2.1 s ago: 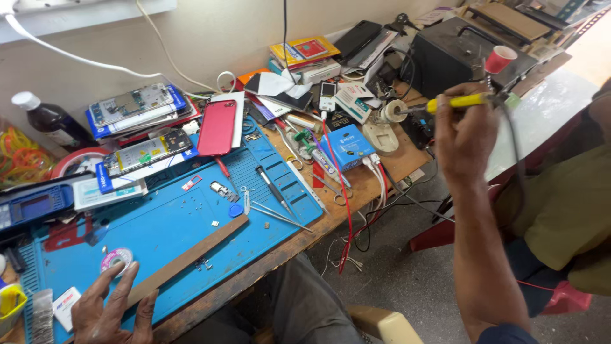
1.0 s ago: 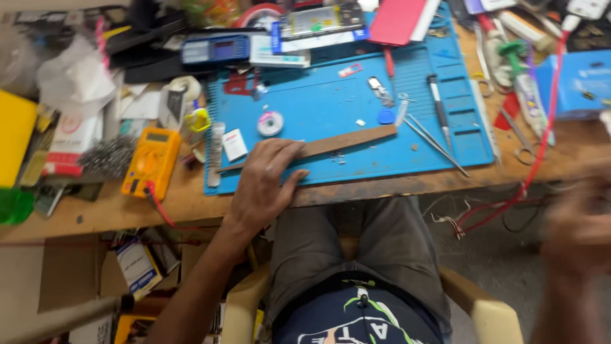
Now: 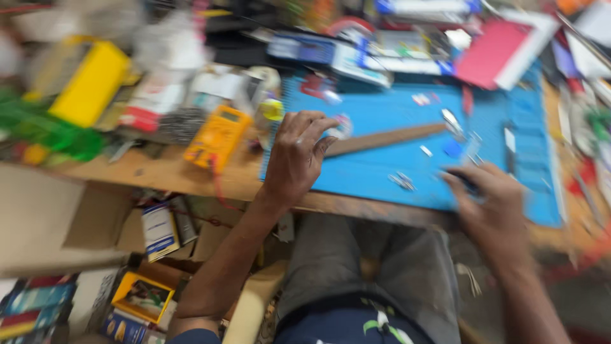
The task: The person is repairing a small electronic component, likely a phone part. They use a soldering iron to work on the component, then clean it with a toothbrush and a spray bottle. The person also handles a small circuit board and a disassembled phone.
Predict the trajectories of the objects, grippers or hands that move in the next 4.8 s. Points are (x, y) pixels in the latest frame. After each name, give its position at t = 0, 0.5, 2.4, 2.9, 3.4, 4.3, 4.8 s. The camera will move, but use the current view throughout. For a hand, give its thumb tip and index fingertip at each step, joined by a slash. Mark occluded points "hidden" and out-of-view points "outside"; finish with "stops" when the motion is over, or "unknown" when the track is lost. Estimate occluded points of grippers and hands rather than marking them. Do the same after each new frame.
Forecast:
long rusty metal file: (372, 140) (380, 63) stops
green spray bottle: (52, 134) (52, 134) (52, 134) (69, 112) (166, 77) (231, 76) (228, 77)
left hand: (326, 138)/(328, 118) (285, 157)/(277, 144) (0, 92)/outside (39, 56)/outside (168, 63)/(58, 12) (247, 54)/outside (244, 59)/outside
right hand: (446, 172)/(449, 161) outside unknown

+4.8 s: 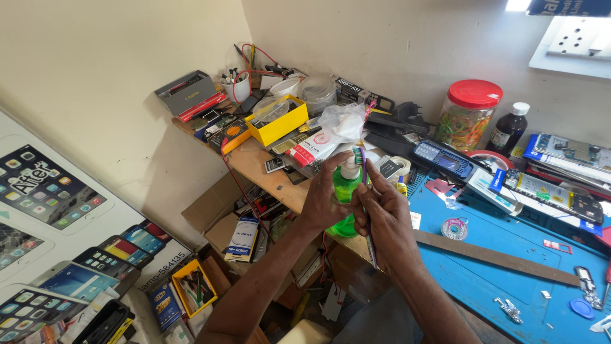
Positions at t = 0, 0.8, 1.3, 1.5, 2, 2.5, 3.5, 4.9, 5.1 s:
small circuit board: (508, 310) (508, 310) (508, 310) (508, 310) (508, 310) (500, 307) (483, 302) (488, 307) (495, 309)
green spray bottle: (346, 196) (335, 182) stops
purple toothbrush: (365, 191) outside outside (545, 340) outside outside outside outside outside
left hand: (366, 198)/(346, 153) (472, 307)/(495, 300) (476, 299)/(485, 285) (485, 297)/(487, 272) (488, 281)/(525, 287) (496, 303)/(500, 304) (471, 309)/(489, 292) (487, 304)/(496, 287) (491, 301)/(501, 283)
right hand: (360, 189)/(365, 161) outside outside/(561, 321) (533, 333)/(525, 299) outside/(518, 314) outside outside/(514, 304) outside/(581, 332) outside/(571, 341)

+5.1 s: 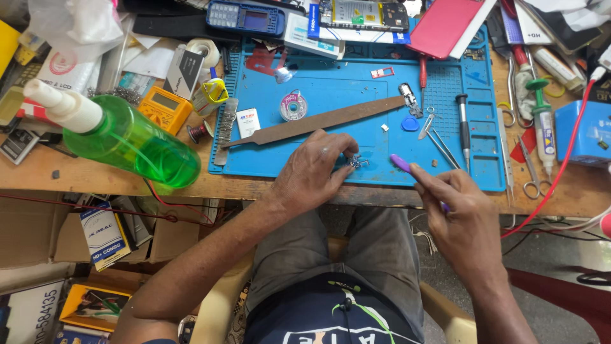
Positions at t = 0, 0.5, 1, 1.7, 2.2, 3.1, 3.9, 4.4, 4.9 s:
small circuit board: (357, 161) (351, 162) (354, 164) (382, 143) (386, 141) hidden hidden (433, 68) (415, 58)
purple toothbrush: (427, 185) (422, 189) (424, 206) (411, 163) (431, 169) (385, 151) stops
left hand: (350, 171)/(351, 151) (352, 170)/(351, 152) (353, 171)/(352, 153) (379, 148)/(378, 125) (367, 143)/(381, 145) (376, 79)/(383, 65) (441, 110)/(448, 97) (432, 70)/(440, 64) (419, 62)/(428, 50)
right hand: (417, 192)/(409, 168) (409, 187)/(389, 164) (403, 197)/(385, 173) (427, 174)/(428, 146) (435, 179)/(430, 152) (436, 122)/(436, 115) (496, 190)/(505, 177) (493, 125)/(495, 114) (452, 97)/(454, 85)

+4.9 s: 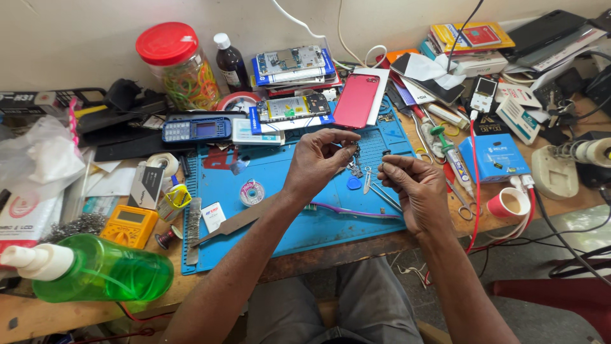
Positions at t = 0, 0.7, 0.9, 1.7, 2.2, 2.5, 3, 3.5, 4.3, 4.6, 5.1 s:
small circuit board: (351, 149) (354, 156) (354, 156) (358, 166) (357, 164) (358, 164) (358, 165) (360, 169) (368, 169) stops
left hand: (355, 150)/(359, 140) (355, 153)/(356, 144) (355, 154)/(355, 146) (357, 155)/(358, 148) (356, 156)/(357, 149) (357, 158)/(359, 150) (353, 156)/(355, 149) (354, 157)/(356, 155) (362, 166)/(364, 164) stops
right hand: (390, 168)/(388, 158) (377, 171)/(384, 155) (379, 169)/(382, 154) (370, 172)/(375, 153) (366, 173)/(369, 155) (366, 173)/(369, 153) (372, 172)/(376, 157) (364, 179)/(368, 169) (384, 169)/(374, 170) (383, 171)/(374, 169) (377, 178)/(383, 161)

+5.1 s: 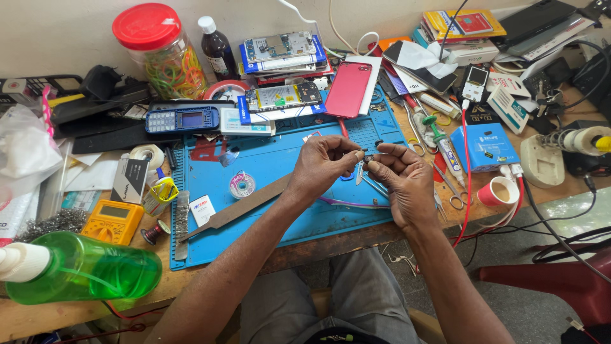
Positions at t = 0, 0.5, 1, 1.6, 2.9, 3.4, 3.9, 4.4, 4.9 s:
small circuit board: (368, 158) (369, 157) (367, 160) (367, 161) (373, 177) (372, 169) (376, 163) (360, 165) (349, 171)
disassembled phone with yellow battery label: (284, 97) (284, 97) (284, 97) (284, 97) (284, 97) (284, 97) (284, 97) (294, 82) (295, 82)
left hand: (361, 154)/(361, 153) (362, 155)/(362, 153) (358, 157)/(358, 158) (360, 155)/(360, 160) (309, 102)/(308, 101) (292, 103)/(291, 101) (226, 68)/(219, 50) (256, 80)/(257, 73) (271, 110)/(254, 68)
right hand: (374, 165)/(380, 148) (376, 163)/(383, 147) (375, 168)/(378, 150) (378, 161)/(380, 149) (386, 183)/(392, 168) (387, 175)/(396, 162) (390, 168)/(400, 158) (370, 169)/(376, 153) (359, 173)/(359, 155)

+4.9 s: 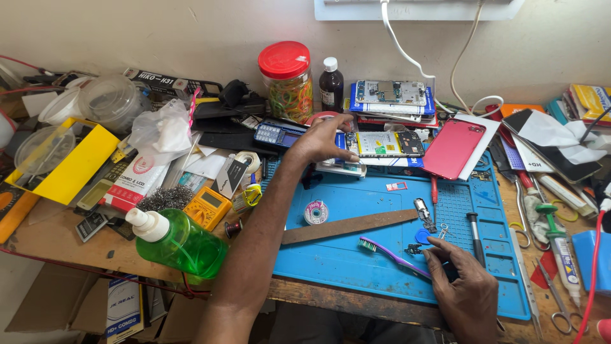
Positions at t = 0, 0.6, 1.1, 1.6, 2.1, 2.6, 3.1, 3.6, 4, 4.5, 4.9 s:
small circuit board: (415, 249) (420, 246) (420, 246) (458, 247) (459, 235) (453, 230) (453, 228) (454, 228) (454, 227) (472, 229) (466, 223)
left hand: (353, 159)/(349, 116) (359, 167)/(366, 107) (356, 167)/(360, 108) (381, 158)/(377, 135) (460, 221)/(443, 237) (453, 216)/(440, 230) (441, 193)/(441, 219) (452, 221)/(446, 229) (451, 222)/(443, 227) (456, 231)/(467, 223) (453, 220)/(459, 209)
right hand: (426, 256)/(433, 236) (431, 255)/(439, 236) (433, 255)/(443, 237) (470, 254)/(488, 245) (473, 252)/(481, 248) (480, 240)/(482, 227) (468, 237)/(472, 228) (466, 237)/(466, 227) (469, 234)/(466, 230) (490, 232)/(485, 225) (494, 227)/(494, 219)

